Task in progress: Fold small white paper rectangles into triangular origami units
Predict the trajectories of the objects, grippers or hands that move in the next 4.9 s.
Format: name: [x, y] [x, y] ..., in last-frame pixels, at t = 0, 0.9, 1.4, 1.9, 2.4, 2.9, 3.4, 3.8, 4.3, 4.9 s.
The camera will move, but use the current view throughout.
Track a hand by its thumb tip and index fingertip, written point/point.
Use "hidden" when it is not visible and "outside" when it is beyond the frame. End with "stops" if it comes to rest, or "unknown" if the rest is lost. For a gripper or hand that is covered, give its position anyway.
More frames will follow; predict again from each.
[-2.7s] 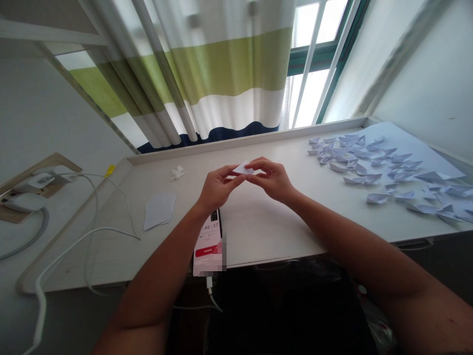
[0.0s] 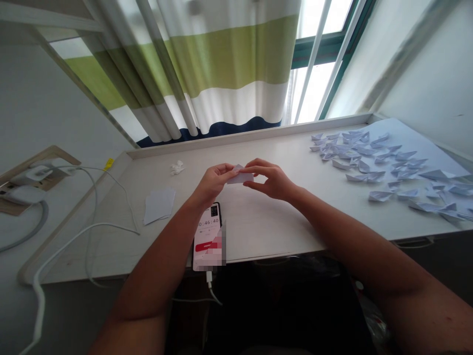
left hand: [242, 169]/[239, 172] [242, 172]/[237, 168] [247, 174]/[245, 168] [248, 172]/[244, 169] [249, 173]/[242, 165] [248, 175]/[244, 166] [246, 173]/[246, 172] [251, 177]/[247, 179] [250, 174]/[245, 177] [248, 172]/[237, 170]
right hand: [244, 184]/[236, 173] [243, 184]/[240, 181] [246, 171]/[251, 176] [245, 169]/[249, 169] [246, 173]/[249, 168] [245, 176]/[243, 168] [245, 170]/[246, 174] [242, 176]/[246, 180] [247, 168]/[247, 178] [245, 173]/[242, 173]

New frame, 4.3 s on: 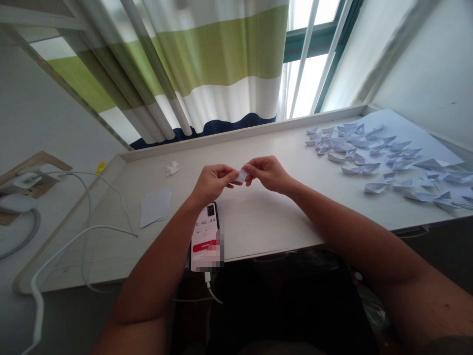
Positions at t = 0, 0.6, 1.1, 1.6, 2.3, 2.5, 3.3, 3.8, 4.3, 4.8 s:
small folded white paper: [242, 175] [236, 169] [237, 172] [234, 170] [235, 175] [238, 172] [240, 176] [237, 172] [233, 171] [240, 161]
left hand: [244, 172]/[239, 175] [242, 170]/[232, 168] [242, 168]/[237, 171] [233, 160]/[227, 164] [238, 166]/[233, 167] [241, 170]/[235, 164] [243, 173]/[241, 170] [240, 168]/[237, 168] [242, 170]/[235, 161] [238, 166]/[232, 163]
right hand: [241, 166]/[242, 176] [239, 171]/[236, 172] [237, 178]/[237, 173] [236, 174]/[236, 172] [236, 177]/[238, 173] [238, 174]/[242, 171] [239, 176]/[243, 172] [238, 170]/[242, 171] [236, 170]/[242, 173] [244, 155]/[250, 163]

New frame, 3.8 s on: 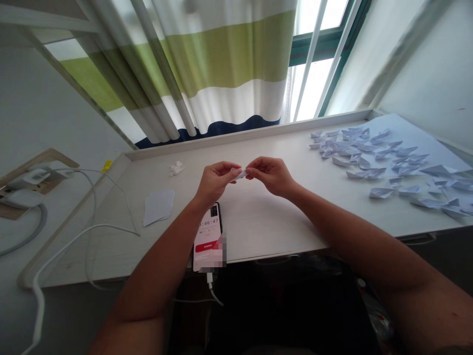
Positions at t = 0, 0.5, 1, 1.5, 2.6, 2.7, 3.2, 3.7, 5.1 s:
small folded white paper: [242, 174] [238, 172] [245, 162] [244, 163] [244, 164] [245, 162] [246, 161] [245, 165] [239, 166]
right hand: [243, 171]/[247, 172] [240, 171]/[247, 175] [250, 157]/[255, 165] [252, 158]/[255, 164] [247, 162]/[253, 167] [248, 161]/[254, 166] [250, 160]/[255, 165] [249, 161]/[254, 166] [243, 173]/[240, 170]

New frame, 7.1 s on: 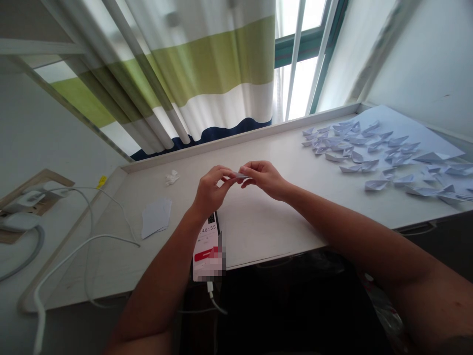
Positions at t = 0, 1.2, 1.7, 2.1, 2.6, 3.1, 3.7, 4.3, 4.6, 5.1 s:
small folded white paper: [241, 176] [235, 167] [235, 171] [234, 171] [240, 174] [238, 176] [239, 176] [239, 176] [236, 176] [238, 182]
left hand: [238, 179]/[237, 178] [231, 169]/[230, 170] [235, 174]/[232, 172] [236, 173]/[225, 170] [240, 180]/[237, 179] [239, 178]/[238, 170] [242, 176]/[238, 170] [238, 176]/[236, 175] [241, 180]/[232, 172] [245, 182]/[241, 182]
right hand: [239, 167]/[238, 176] [241, 165]/[241, 173] [238, 171]/[240, 169] [236, 177]/[236, 168] [236, 177]/[237, 170] [239, 174]/[234, 172] [240, 174]/[238, 174] [235, 172]/[240, 172] [232, 178]/[237, 178] [233, 180]/[234, 177]

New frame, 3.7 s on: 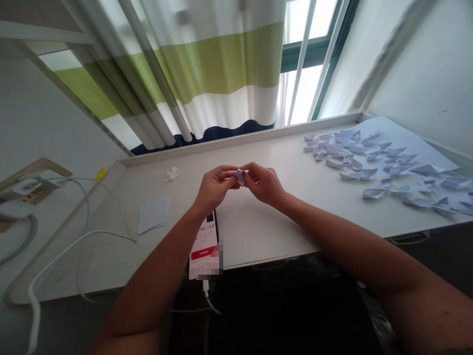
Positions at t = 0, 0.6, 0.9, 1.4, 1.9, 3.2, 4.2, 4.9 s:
left hand: [244, 177]/[240, 171] [240, 176]/[238, 175] [243, 181]/[234, 171] [246, 183]/[242, 182] [245, 176]/[245, 183] [238, 173]/[240, 173] [244, 180]/[237, 176] [242, 176]/[235, 174]
right hand: [241, 174]/[239, 174] [238, 172]/[241, 172] [234, 177]/[238, 178] [234, 179]/[236, 177] [242, 165]/[241, 180] [237, 182]/[234, 181] [237, 178]/[239, 174] [238, 171]/[241, 175]

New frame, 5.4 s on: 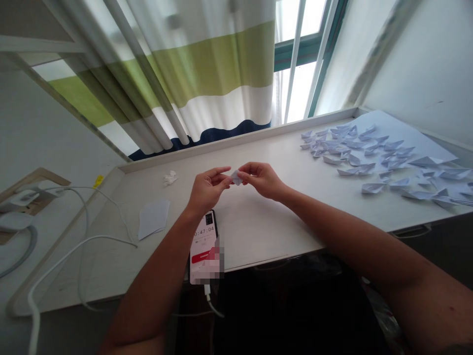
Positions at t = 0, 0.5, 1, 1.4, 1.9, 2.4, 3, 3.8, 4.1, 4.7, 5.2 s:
left hand: [239, 178]/[234, 169] [241, 180]/[235, 182] [237, 173]/[235, 175] [239, 178]/[235, 173] [239, 176]/[235, 175] [238, 178]/[237, 174] [234, 174]/[233, 171] [234, 177]/[236, 175] [238, 178]/[235, 172] [239, 180]/[234, 178] [239, 179]/[235, 178]

